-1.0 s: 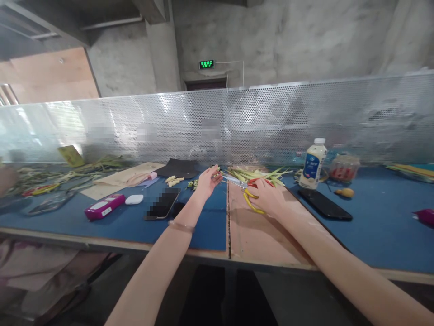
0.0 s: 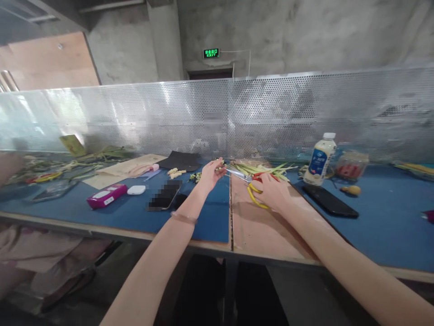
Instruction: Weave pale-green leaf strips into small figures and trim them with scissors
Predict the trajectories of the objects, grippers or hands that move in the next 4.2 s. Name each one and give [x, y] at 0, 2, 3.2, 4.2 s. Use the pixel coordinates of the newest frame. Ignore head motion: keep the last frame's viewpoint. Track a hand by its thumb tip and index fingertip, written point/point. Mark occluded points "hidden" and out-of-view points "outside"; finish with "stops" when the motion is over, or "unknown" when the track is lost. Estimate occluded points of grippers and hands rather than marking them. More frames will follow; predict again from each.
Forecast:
scissors with red and yellow handles: [250, 180] [250, 181] [255, 176] [264, 194]

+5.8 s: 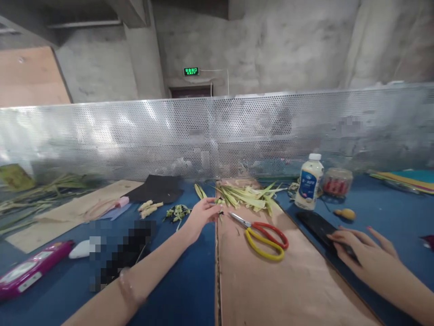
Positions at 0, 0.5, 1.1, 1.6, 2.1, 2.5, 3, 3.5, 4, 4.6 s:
scissors with red and yellow handles: [258, 235] [258, 235] [258, 235] [258, 235] [258, 235] [258, 235] [246, 223] [260, 221] [258, 226] [260, 228]
small woven leaf figure: [220, 206] [220, 214] [222, 217] [223, 218] [224, 218] [222, 216] [212, 209] [210, 206] [207, 205] [212, 208]
left hand: [221, 206]/[218, 201] [222, 213]/[220, 211] [224, 215]/[223, 214] [226, 217]/[224, 216] [225, 218]/[225, 218] [223, 215]/[223, 215] [212, 208]/[213, 208] [209, 206]/[210, 201] [205, 204]/[207, 200] [211, 207]/[213, 201]
right hand: [338, 246]/[333, 237] [344, 236]/[331, 227] [343, 238]/[327, 230] [345, 238]/[330, 229] [343, 238]/[326, 230] [305, 236]/[298, 232] [254, 228]/[250, 223] [261, 227]/[261, 215] [264, 233]/[260, 220] [265, 238]/[259, 224]

